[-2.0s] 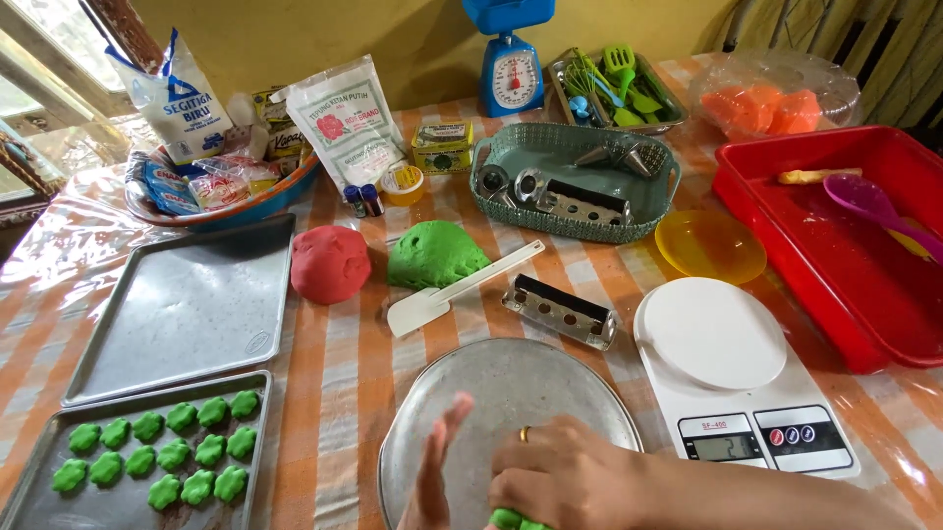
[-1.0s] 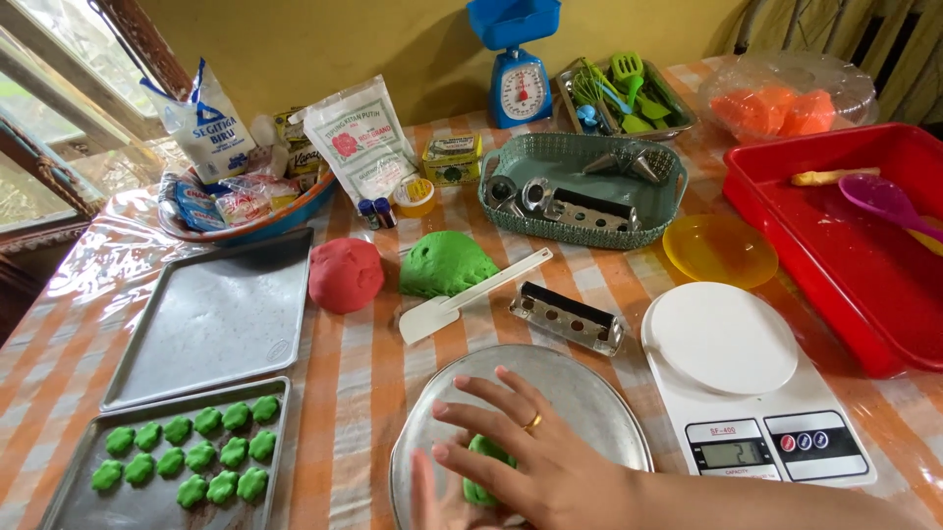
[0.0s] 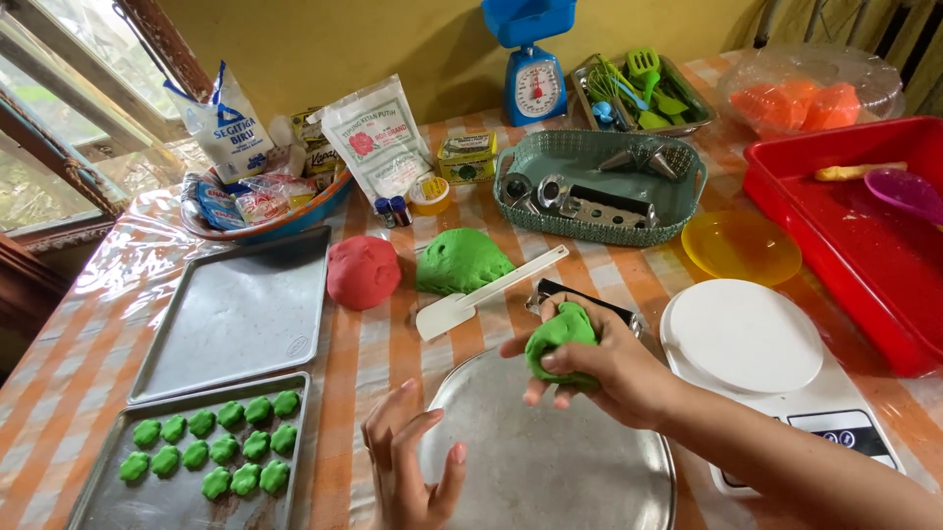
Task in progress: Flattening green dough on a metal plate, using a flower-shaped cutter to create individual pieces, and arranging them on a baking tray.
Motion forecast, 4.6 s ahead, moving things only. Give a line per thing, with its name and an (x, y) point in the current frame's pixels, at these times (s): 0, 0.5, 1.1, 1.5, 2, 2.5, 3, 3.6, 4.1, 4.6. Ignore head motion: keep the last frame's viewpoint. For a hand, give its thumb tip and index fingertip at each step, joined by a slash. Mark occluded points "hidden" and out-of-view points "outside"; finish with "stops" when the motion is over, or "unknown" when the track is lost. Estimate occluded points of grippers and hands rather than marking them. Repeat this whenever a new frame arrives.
small piece of green dough: (561, 347) (535, 349) (585, 368) (504, 411) (420, 433) (398, 392) (372, 452) (407, 461) (428, 411) (385, 441)
left hand: (458, 444)/(440, 417) (463, 443)/(451, 421) (467, 439)/(469, 430) (518, 504)/(471, 437) (395, 395)/(430, 390) (375, 392)/(408, 375) (350, 405)/(391, 444) (391, 405)/(421, 393) (408, 396)/(439, 385) (362, 389)/(391, 432)
right hand: (545, 361)/(550, 332) (549, 341)/(516, 318) (553, 306)/(555, 350) (558, 331)/(478, 368) (523, 409)/(474, 390) (524, 396)/(501, 390) (512, 408)/(500, 420) stops

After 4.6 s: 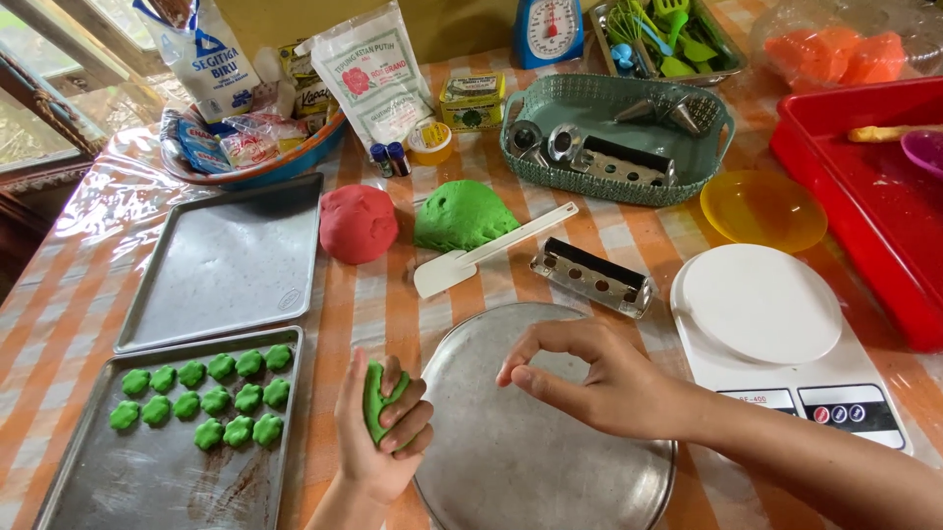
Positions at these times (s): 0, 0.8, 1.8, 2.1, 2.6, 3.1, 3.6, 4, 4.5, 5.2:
small piece of green dough: (380, 402) (409, 431) hidden hidden hidden (506, 448) (518, 421) (509, 408) (502, 382) (544, 424)
round metal plate: (545, 424) (545, 424) (545, 424) (526, 441) (516, 434) (513, 435) (530, 439) (523, 436) (531, 434) (523, 439)
left hand: (356, 349)/(387, 393) (378, 355)/(381, 403) (440, 374)/(448, 359) (438, 391)/(457, 361) (445, 390)/(456, 352) (444, 379)/(446, 343) (446, 387)/(451, 335) (447, 387)/(420, 326) (442, 394)/(429, 325) (442, 392)/(442, 336)
right hand: (513, 372)/(507, 387) (505, 381)/(499, 393) (484, 483)/(522, 447) (486, 426)/(518, 434) (446, 429)/(487, 441) (433, 381)/(432, 380) (450, 368)/(474, 379) (425, 353)/(440, 344) (483, 281)/(471, 300) (510, 392)/(511, 378)

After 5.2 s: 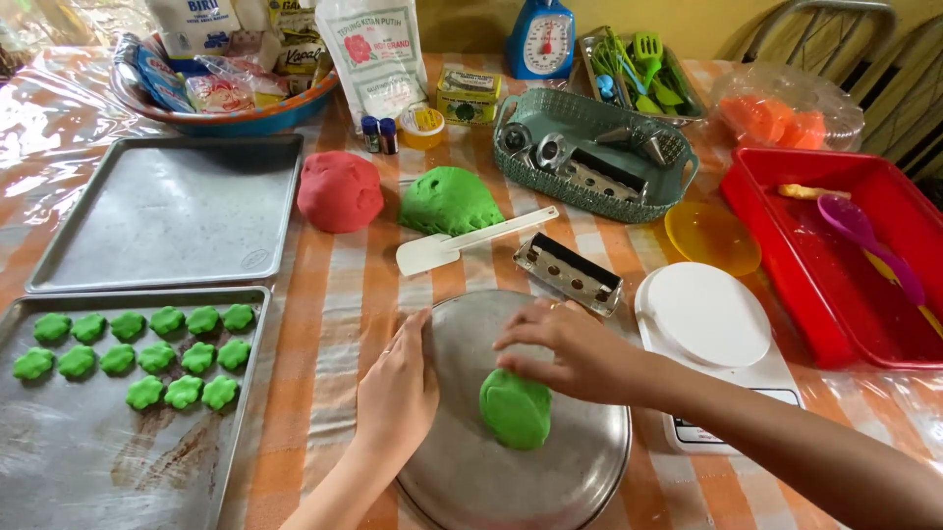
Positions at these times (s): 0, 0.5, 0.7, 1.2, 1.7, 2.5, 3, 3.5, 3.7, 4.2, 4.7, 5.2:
small piece of green dough: (516, 408) (513, 431) (505, 421) (487, 376) (498, 406) (493, 397) (518, 417) (508, 417) (510, 402) (526, 409) (524, 389) (518, 413)
round metal plate: (510, 412) (505, 415) (504, 418) (507, 393) (511, 393) (509, 393) (528, 416) (527, 413) (529, 413) (539, 416) (539, 405) (535, 415)
left hand: (418, 369)/(425, 313) (422, 374)/(406, 300) (414, 373)/(395, 300) (415, 363)/(411, 300) (436, 356)/(420, 310) (421, 369)/(411, 304) (425, 378)/(414, 298) (433, 357)/(408, 299) (415, 358)/(406, 302) (425, 376)/(453, 326) (421, 373)/(455, 328) (434, 381)/(457, 330)
right hand: (503, 367)/(497, 357) (425, 386)/(450, 387) (411, 355)/(438, 348) (440, 272)/(437, 273) (419, 343)/(420, 337) (454, 373)/(444, 330) (434, 416)/(472, 389) (409, 378)/(429, 358) (423, 287)/(422, 292) (464, 326)/(463, 308) (473, 288)/(470, 294) (490, 437)/(455, 382)

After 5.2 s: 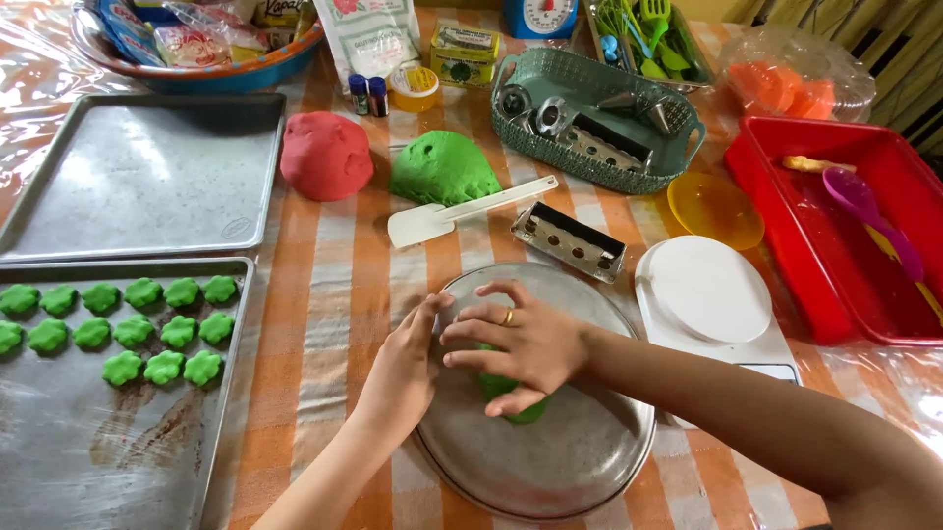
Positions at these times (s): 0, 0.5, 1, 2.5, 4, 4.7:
small piece of green dough: (514, 387) (516, 385) (509, 372) (516, 387) (534, 403) (537, 383)
left hand: (428, 356)/(450, 304) (427, 342)/(437, 292) (440, 335)/(433, 287) (421, 353)/(441, 294) (425, 348)/(428, 292) (415, 352)/(427, 286)
right hand: (486, 414)/(450, 358) (486, 391)/(440, 333) (429, 511)/(337, 453) (467, 365)/(491, 353) (438, 338)/(430, 291) (451, 297)/(442, 256)

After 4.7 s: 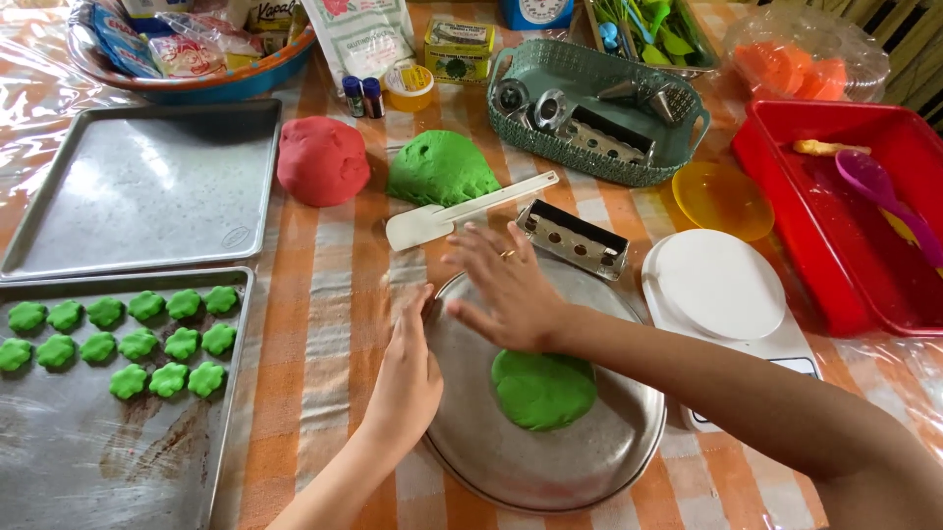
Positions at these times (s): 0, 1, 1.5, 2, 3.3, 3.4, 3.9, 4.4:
small piece of green dough: (542, 386) (565, 366) (559, 388) (552, 387) (545, 395) (545, 398) (552, 401) (547, 307)
left hand: (418, 355)/(428, 289) (436, 365)/(431, 294) (456, 343)/(427, 293) (458, 342)/(456, 311) (425, 357)/(435, 296) stops
right hand: (452, 301)/(443, 258) (474, 406)/(452, 352) (462, 403)/(424, 354) (466, 409)/(407, 350) (532, 391)/(515, 339) (532, 384)/(521, 349) (536, 375)/(532, 363) (574, 320)/(544, 305)

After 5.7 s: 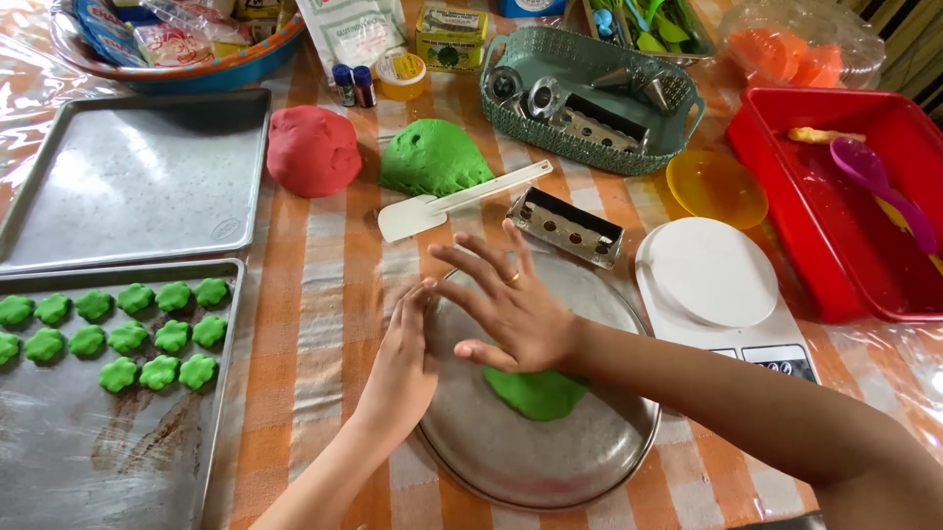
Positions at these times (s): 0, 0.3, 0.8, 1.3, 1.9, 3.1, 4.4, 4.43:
small piece of green dough: (535, 383) (543, 370) (534, 373) (537, 367) (560, 360) (533, 402) (529, 398) (526, 400)
left hand: (423, 344)/(431, 283) (419, 345)/(438, 287) (420, 347)/(434, 288) (453, 352)/(476, 320) (410, 315)/(399, 270) (408, 308)/(396, 273) (436, 316)/(421, 281) (436, 316)/(420, 280)
right hand: (457, 343)/(431, 269) (523, 251)/(498, 234) (506, 275)/(481, 282) (524, 421)/(554, 381) (456, 460)/(422, 382) (445, 387)/(425, 304) (475, 383)/(452, 297) (471, 415)/(444, 317)

